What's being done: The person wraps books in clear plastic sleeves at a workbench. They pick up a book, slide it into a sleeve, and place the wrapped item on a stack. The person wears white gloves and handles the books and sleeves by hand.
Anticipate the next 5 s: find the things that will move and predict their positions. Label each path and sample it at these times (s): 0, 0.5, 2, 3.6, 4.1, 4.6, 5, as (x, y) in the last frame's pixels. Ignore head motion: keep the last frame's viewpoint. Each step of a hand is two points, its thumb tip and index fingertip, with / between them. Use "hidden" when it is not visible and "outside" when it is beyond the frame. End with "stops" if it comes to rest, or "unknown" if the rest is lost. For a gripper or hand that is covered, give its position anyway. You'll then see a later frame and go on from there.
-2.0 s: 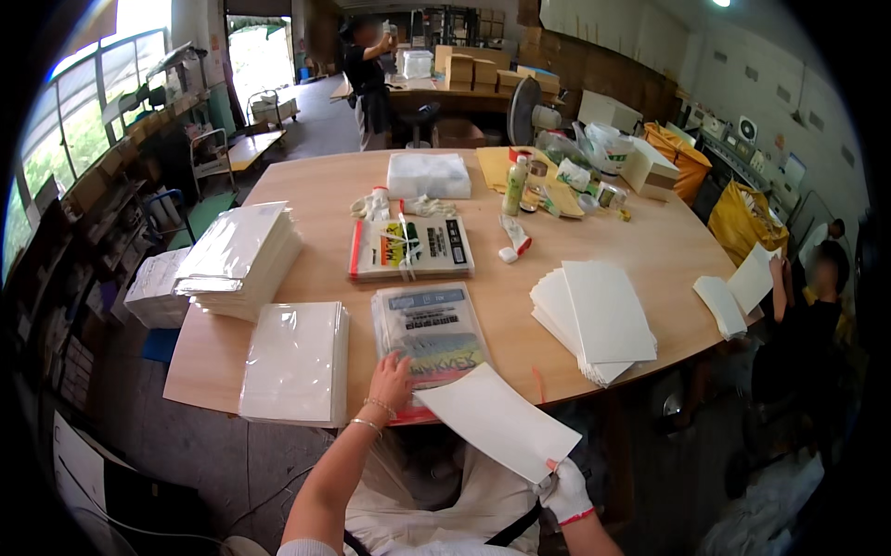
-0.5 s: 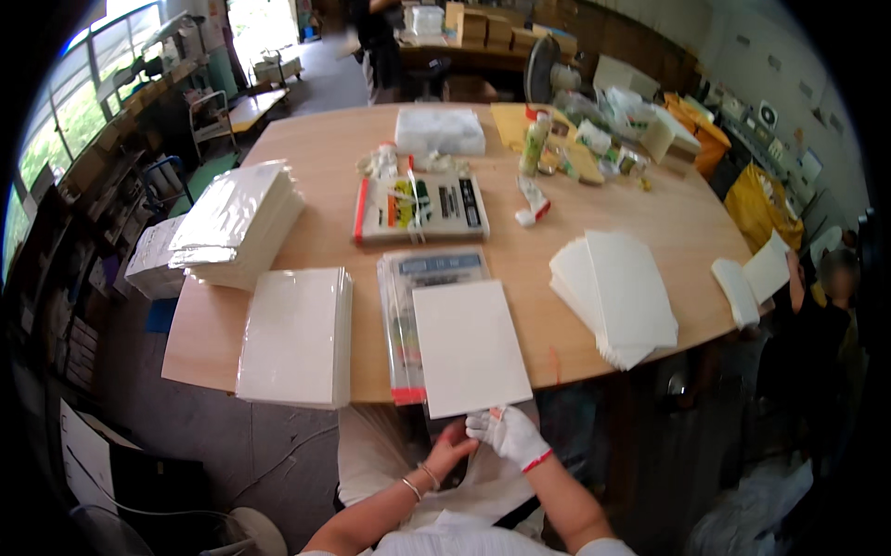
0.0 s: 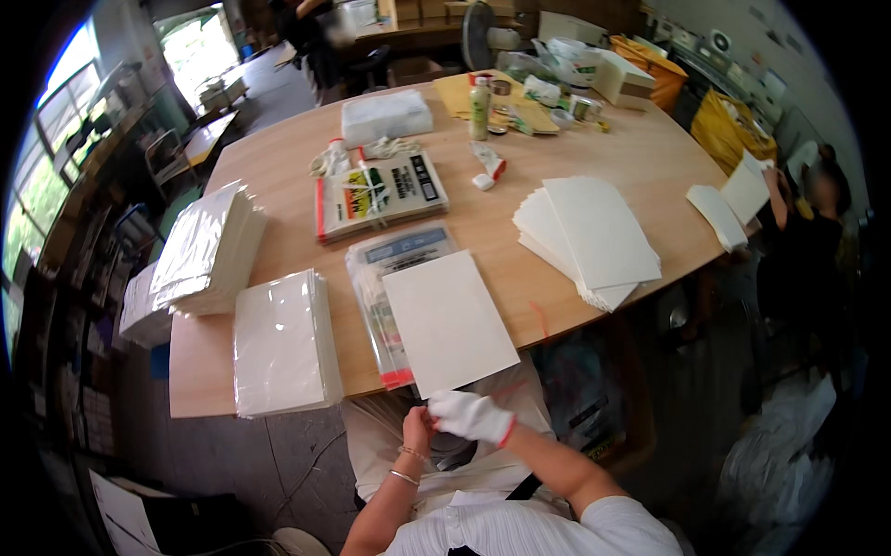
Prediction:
white paper sheet: (448, 321) (453, 324) (283, 340) stops
white paper sheet: (601, 231) (601, 231) (601, 231) (511, 397) (506, 373) (499, 371) (464, 311)
clear printed plastic sleeve: (445, 317) (453, 324) (283, 340) stops
clear printed plastic sleeve: hidden hidden (434, 308) (436, 298) (428, 295) (436, 295) (452, 299)
left hand: (420, 406)/(437, 405) (412, 411)/(411, 395) (240, 393)/(234, 374) (418, 325)/(421, 316) (413, 324)/(417, 327) (495, 367)/(486, 355) (490, 393)/(493, 390)
right hand: (442, 418)/(443, 413) (561, 393)/(563, 376) (326, 384)/(321, 374) (595, 408)/(583, 387) (559, 425)/(551, 413) (543, 440)/(542, 430) (501, 367)/(493, 365)

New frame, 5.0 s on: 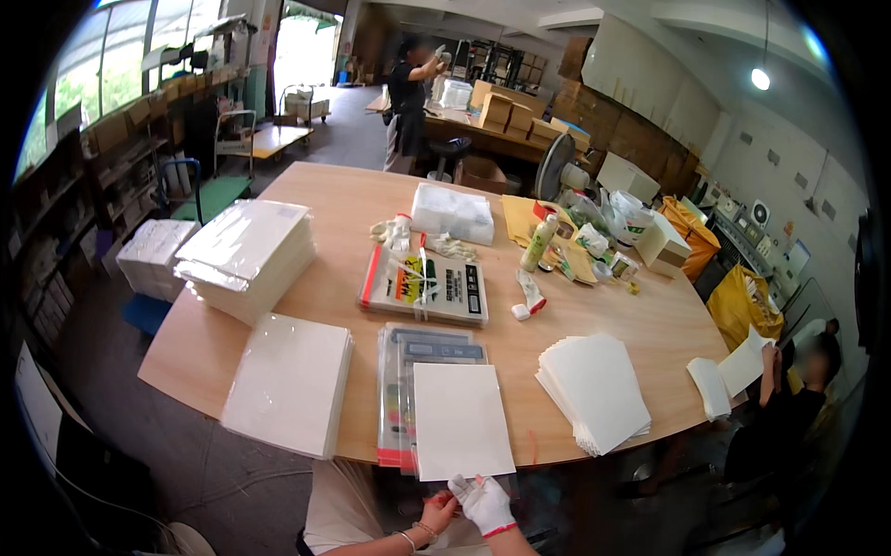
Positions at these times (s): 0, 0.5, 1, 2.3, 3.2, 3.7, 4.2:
white paper sheet: (461, 420) (460, 420) (453, 421) (454, 415) (284, 381) stops
white paper sheet: (604, 391) (604, 391) (604, 391) (604, 391) (604, 391) (607, 384) (580, 411)
clear printed plastic sleeve: (455, 406) (457, 414) (452, 415) (454, 415) (284, 381) stops
clear printed plastic sleeve: hidden hidden hidden hidden (455, 410) (437, 393) (431, 390)
left hand: (459, 497)/(461, 496) (413, 491)/(424, 496) (394, 493)/(402, 491) (421, 449)/(416, 438) (278, 426)/(279, 415) (426, 446)/(424, 423) (425, 428)/(425, 423)
right hand: (479, 478)/(472, 474) (428, 500)/(431, 495) (571, 520)/(574, 524) (500, 465)/(498, 469) (585, 461)/(594, 453) (626, 433)/(619, 435) (615, 453)/(613, 450)

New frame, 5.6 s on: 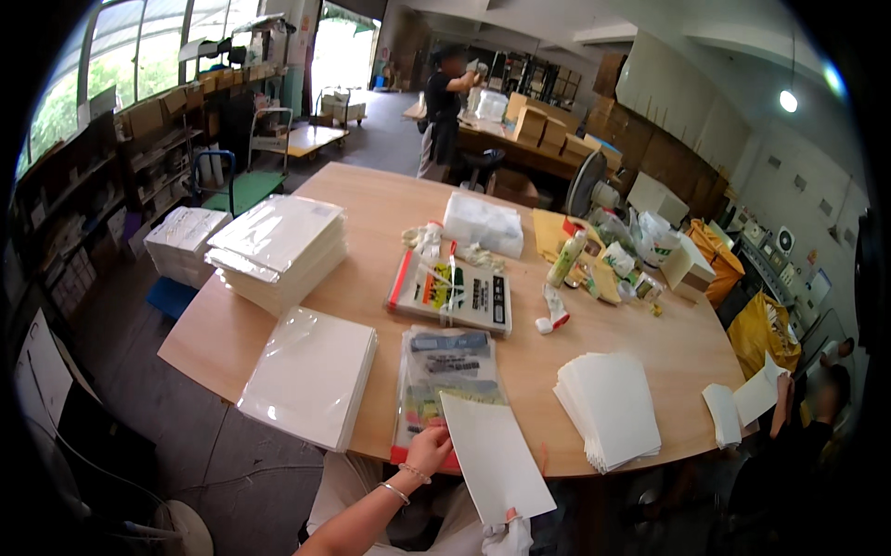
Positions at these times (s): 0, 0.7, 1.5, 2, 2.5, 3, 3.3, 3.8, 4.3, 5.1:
white paper sheet: (494, 456) (470, 423) (461, 427) (470, 426) (467, 434) (469, 434) (442, 422) (304, 374) stops
clear printed plastic sleeve: (451, 396) (466, 415) (462, 427) (471, 426) (469, 434) (469, 434) (442, 422) (304, 374) stops
left hand: (454, 440)/(451, 432) (461, 504)/(463, 501) (406, 487)/(421, 493) (413, 489)/(418, 481) (402, 472)/(398, 477) (425, 472)/(418, 464) (385, 462)/(379, 451) (239, 394)/(240, 378) (377, 457)/(387, 439) (429, 410)/(429, 409)
right hand: (515, 510)/(512, 512) (486, 480)/(476, 477) (572, 492)/(568, 497) (513, 493)/(516, 484) (510, 480)/(512, 489) (502, 486)/(501, 485) (479, 483)/(479, 482) (336, 430)/(340, 434) (605, 469)/(612, 464) (634, 463)/(635, 453)

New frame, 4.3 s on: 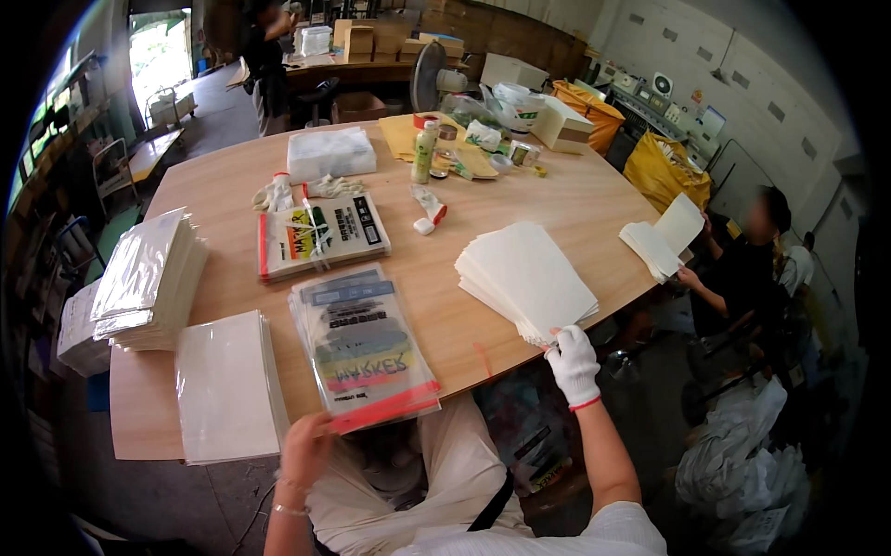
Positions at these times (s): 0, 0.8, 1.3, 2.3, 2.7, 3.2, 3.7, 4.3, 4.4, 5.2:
white paper sheet: (537, 277) (531, 296) (441, 404) (426, 410) (396, 355) (394, 359) (394, 361) (392, 363) (392, 364) (232, 377)
clear printed plastic sleeve: (366, 350) (360, 348) (361, 343) (403, 382) (392, 352) (394, 359) (394, 361) (392, 363) (392, 364) (232, 377)
left hand: (321, 435)/(319, 413) (347, 362)/(347, 360) (334, 370)/(326, 358) (431, 437)/(426, 425) (424, 443)/(419, 431) (376, 446)/(389, 445) (374, 456)/(368, 444) (362, 427)/(356, 434) (358, 430)/(355, 438) (209, 440)/(199, 422)
right hand: (547, 347)/(553, 339) (576, 329)/(572, 318) (497, 441)/(491, 437) (460, 452)/(454, 451) (442, 407)/(431, 408) (393, 457)/(396, 450) (523, 423)/(525, 409) (459, 386)/(471, 389) (461, 389)/(472, 392) (312, 421)/(306, 409)

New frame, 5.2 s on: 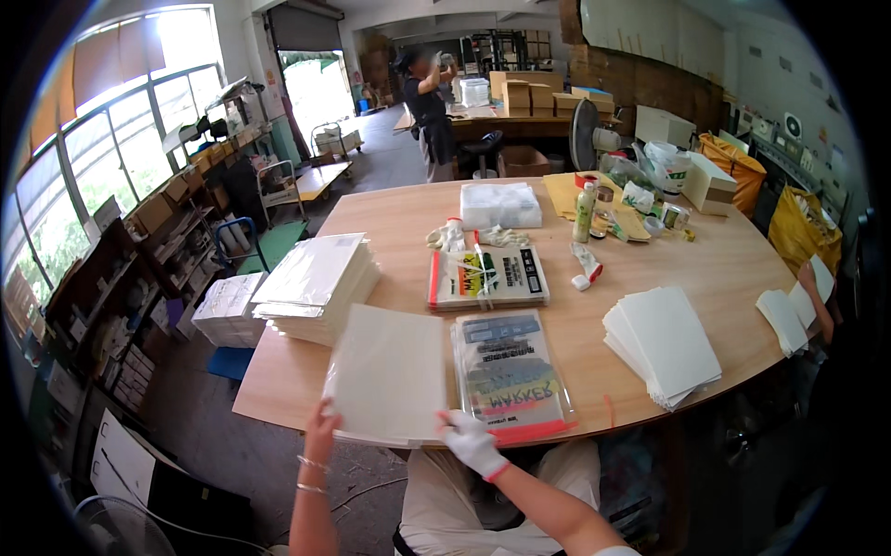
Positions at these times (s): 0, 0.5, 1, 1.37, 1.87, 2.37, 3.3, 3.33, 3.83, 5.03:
white paper sheet: (387, 375) (369, 383) stops
white paper sheet: (670, 342) (670, 342) (675, 335) (684, 337) (571, 452) (567, 439) (532, 396) stops
clear printed plastic sleeve: (387, 375) (369, 383) stops
clear printed plastic sleeve: (511, 374) (511, 374) (516, 370) (510, 371) (511, 369) (507, 369) (528, 391) (530, 394) stops
left hand: (343, 420)/(338, 404) (311, 427)/(296, 417) (490, 443)/(496, 436) (508, 418)/(507, 413) (498, 399)/(501, 389) (495, 395)/(493, 397) (530, 479)/(532, 473) (520, 477)/(523, 471) (492, 469)/(508, 468) (484, 490)/(487, 476)
right hand: (447, 428)/(445, 418) (564, 430)/(566, 426) (684, 384)/(689, 383) (709, 365)/(707, 365) (620, 480)/(614, 466) (601, 479)/(597, 472) (561, 453)/(552, 453) (558, 459)/(550, 460) (512, 480)/(512, 473) (612, 471)/(617, 456)

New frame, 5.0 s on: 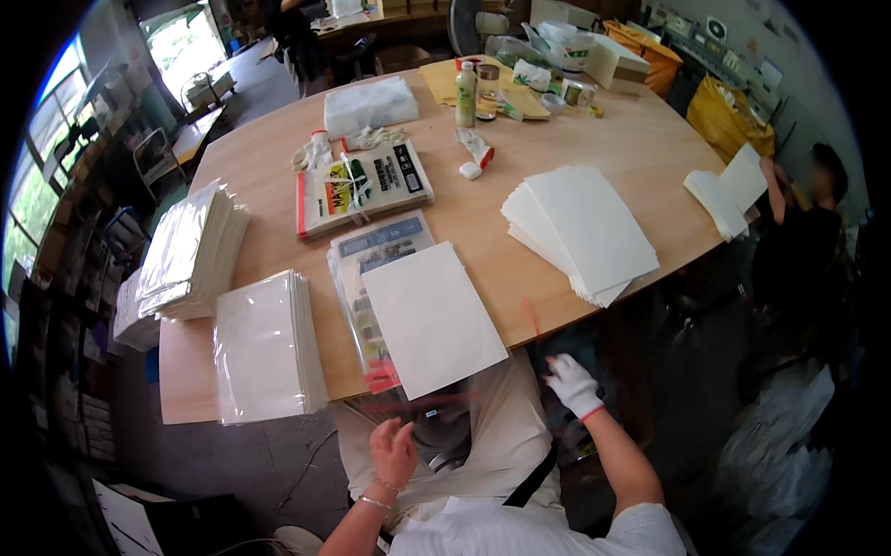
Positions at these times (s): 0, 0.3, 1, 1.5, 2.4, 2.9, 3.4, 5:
white paper sheet: (433, 318) (430, 319) (427, 315) (438, 290) (260, 351) stops
white paper sheet: (592, 229) (592, 229) (592, 229) (592, 229) (592, 229) (592, 224) (586, 248) (434, 310)
clear printed plastic sleeve: (433, 318) (430, 319) (427, 315) (438, 290) (260, 351) stops
clear printed plastic sleeve: hidden hidden hidden hidden (400, 304) (403, 296) (399, 300) (420, 306)
left hand: (413, 434)/(410, 419) (412, 408)/(409, 403) (388, 378)/(382, 379) (402, 332)/(400, 328) (366, 399)/(367, 379) (412, 358)/(409, 333) (397, 322)/(397, 323) (464, 396)/(463, 388)
right hand: (550, 381)/(550, 363) (513, 363)/(512, 362) (501, 339)/(504, 350) (505, 319)/(504, 322) (506, 348)/(511, 345) (604, 283)/(611, 284) (633, 297)/(628, 285) (476, 367)/(465, 367)

